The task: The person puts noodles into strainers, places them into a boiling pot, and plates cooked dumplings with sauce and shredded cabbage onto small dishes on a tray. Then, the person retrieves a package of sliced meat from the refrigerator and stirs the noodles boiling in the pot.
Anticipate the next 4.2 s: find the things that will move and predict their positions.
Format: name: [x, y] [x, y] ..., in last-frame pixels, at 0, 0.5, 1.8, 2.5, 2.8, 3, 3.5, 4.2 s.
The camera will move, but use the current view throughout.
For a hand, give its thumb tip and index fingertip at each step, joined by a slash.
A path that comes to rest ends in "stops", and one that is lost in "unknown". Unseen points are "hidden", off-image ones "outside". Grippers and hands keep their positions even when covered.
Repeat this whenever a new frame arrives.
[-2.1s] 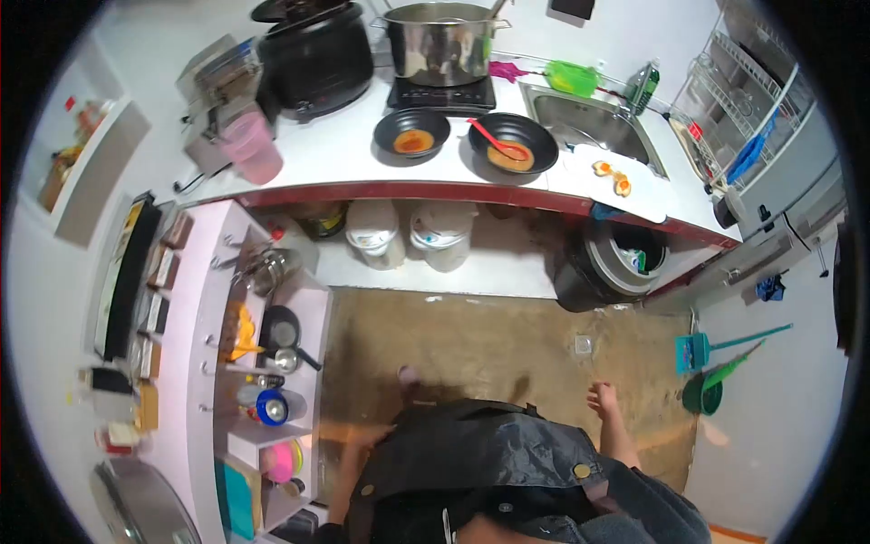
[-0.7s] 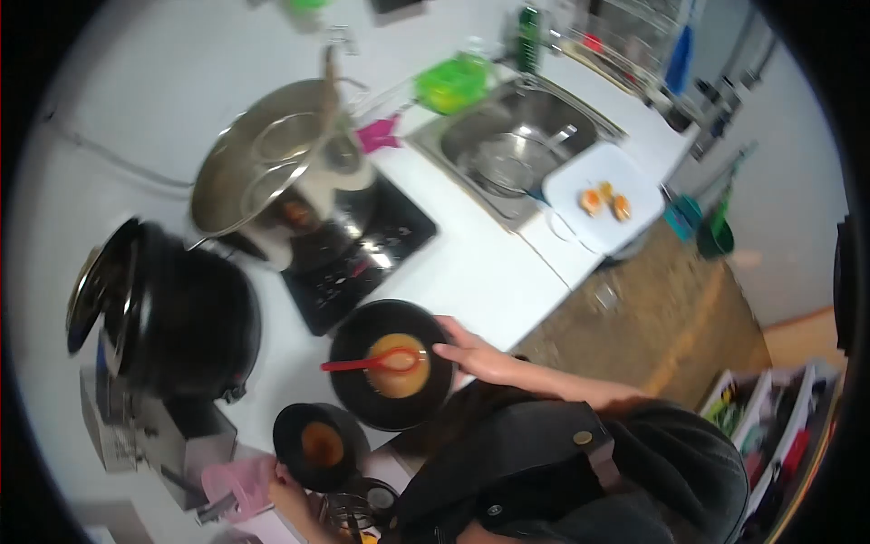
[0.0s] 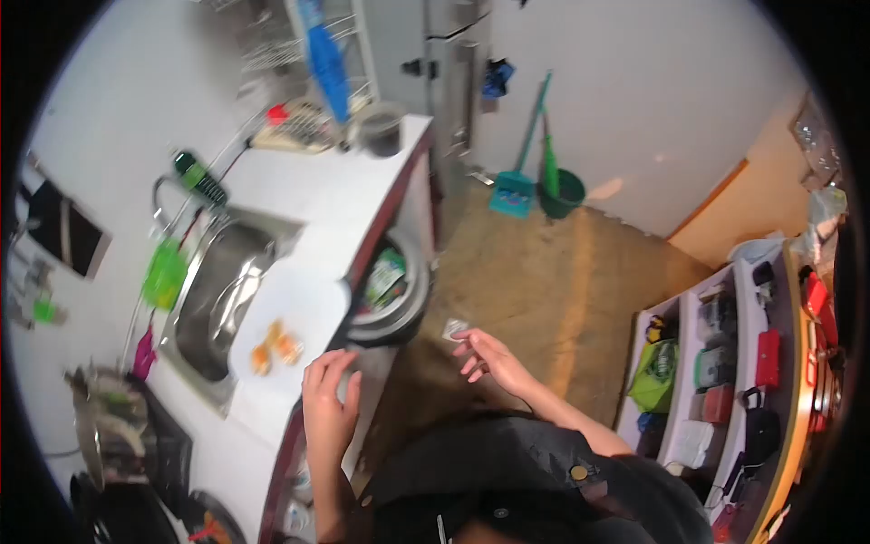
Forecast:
refrigerator door: [459, 109] [459, 109] [547, 93] [542, 112] [550, 115] [550, 115] [545, 110] [545, 110]
plastic tub of chopped carrots: hidden hidden [432, 106] [432, 106] [421, 120] [432, 120] [437, 80] [404, 82]
left hand: [355, 377]/[352, 357] [466, 114]/[456, 95] [453, 92]/[453, 98] [433, 115]/[428, 120] [414, 124]/[416, 128] [429, 130]/[432, 135] [435, 78]/[435, 79] [398, 124]/[401, 128]
right hand: [471, 337]/[454, 338] [538, 188]/[525, 194] [583, 83]/[577, 83] [559, 110]/[557, 117] [539, 118]/[540, 125] [567, 124]/[567, 131] [565, 191]/[566, 198] [502, 161]/[500, 164]

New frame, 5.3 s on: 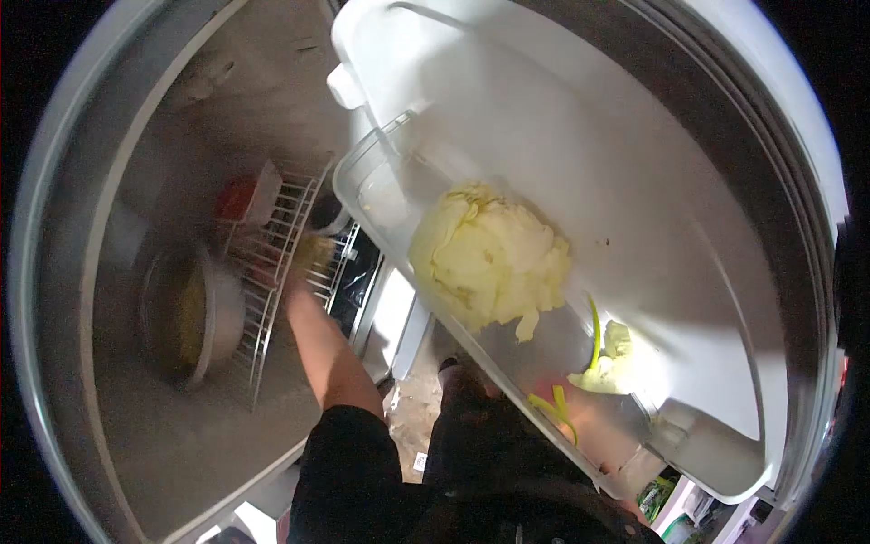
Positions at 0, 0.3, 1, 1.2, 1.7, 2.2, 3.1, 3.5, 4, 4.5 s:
refrigerator door: [598, 245] [598, 245] [520, 405] outside stops
package of sliced meat: hidden [314, 296] outside outside outside outside outside outside stops
left hand: [268, 262]/[266, 256] [327, 329]/[321, 315] outside outside outside outside outside outside outside outside
right hand: [599, 465]/[599, 462] [625, 413]/[629, 403] [558, 495]/[557, 470] outside outside outside outside outside outside outside

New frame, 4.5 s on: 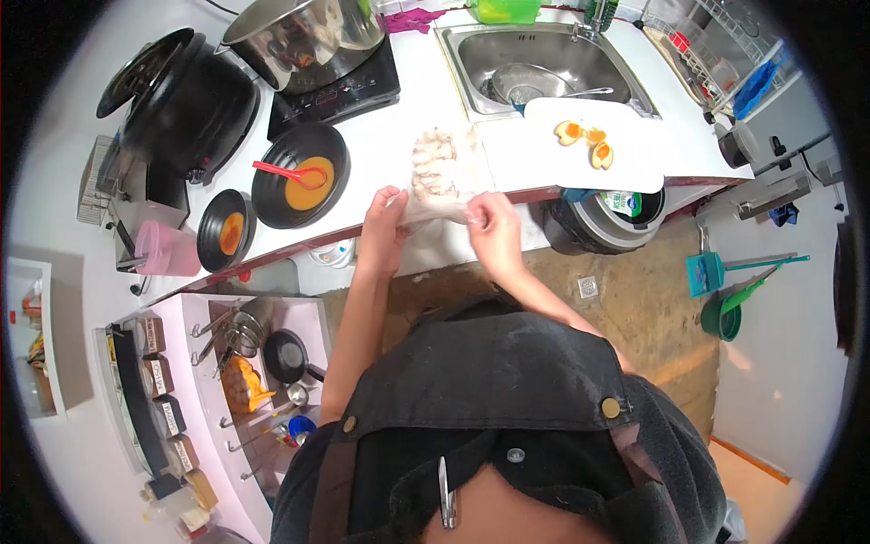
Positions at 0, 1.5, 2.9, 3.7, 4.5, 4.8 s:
package of sliced meat: [443, 170] [442, 162] [443, 181] [445, 175] [457, 159] [457, 159]
left hand: [403, 192]/[404, 192] [396, 174]/[393, 182] [412, 212]/[392, 192] [411, 146]/[414, 146] [426, 198]/[406, 156] [476, 190]/[427, 139]
right hand: [470, 211]/[471, 209] [489, 178]/[491, 175] [495, 145]/[496, 138] [473, 153]/[471, 145] [559, 152]/[560, 140] [630, 257]/[634, 248]

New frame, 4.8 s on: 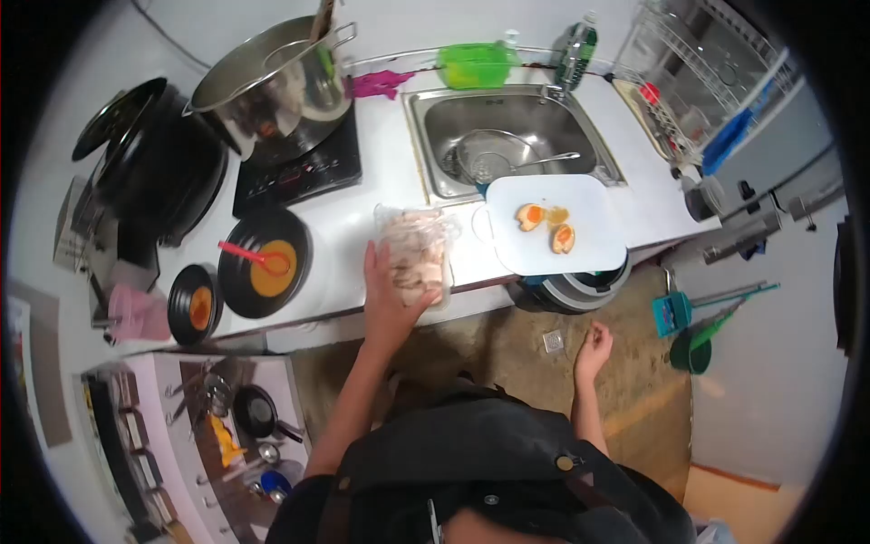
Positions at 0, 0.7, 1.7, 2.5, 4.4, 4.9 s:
magenta cloth: [381, 84] [377, 81] [395, 177] stops
metal chopsticks: hidden hidden hidden hidden [93, 350] [152, 111]
left hand: [434, 293]/[385, 243] [393, 80]/[388, 71] [360, 305]/[359, 286] unknown
right hand: [590, 332]/[594, 323] [531, 374]/[530, 377] [498, 336]/[499, 342] [348, 406]/[362, 411] unknown

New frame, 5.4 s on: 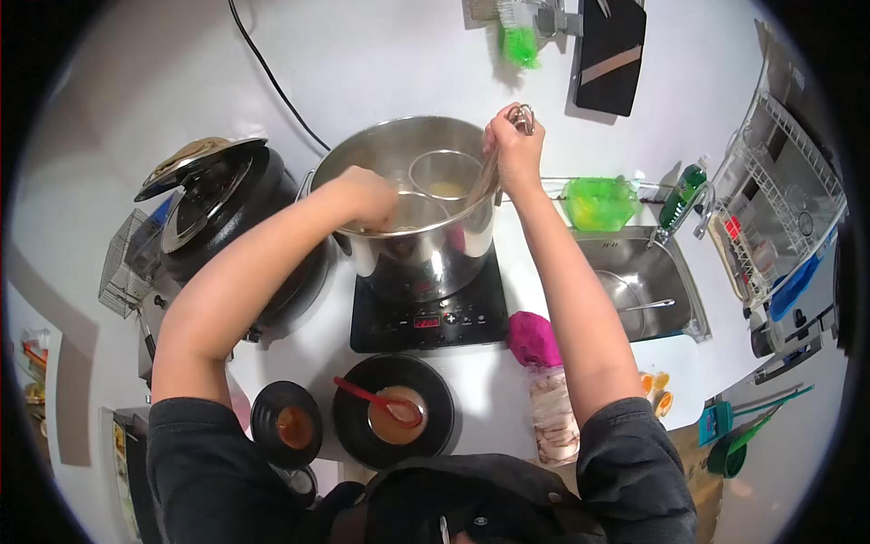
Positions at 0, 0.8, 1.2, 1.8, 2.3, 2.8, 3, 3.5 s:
metal chopsticks: [327, 225] [375, 218] [386, 225] [363, 204] [435, 171] [435, 172] [437, 182] [435, 186]
left hand: [372, 218]/[373, 216] [374, 197]/[372, 198] [371, 203]/[369, 205] [344, 177]/[347, 177] [419, 155]/[417, 156] [418, 157]/[416, 157] [425, 167]/[421, 166] [421, 171]/[421, 170]

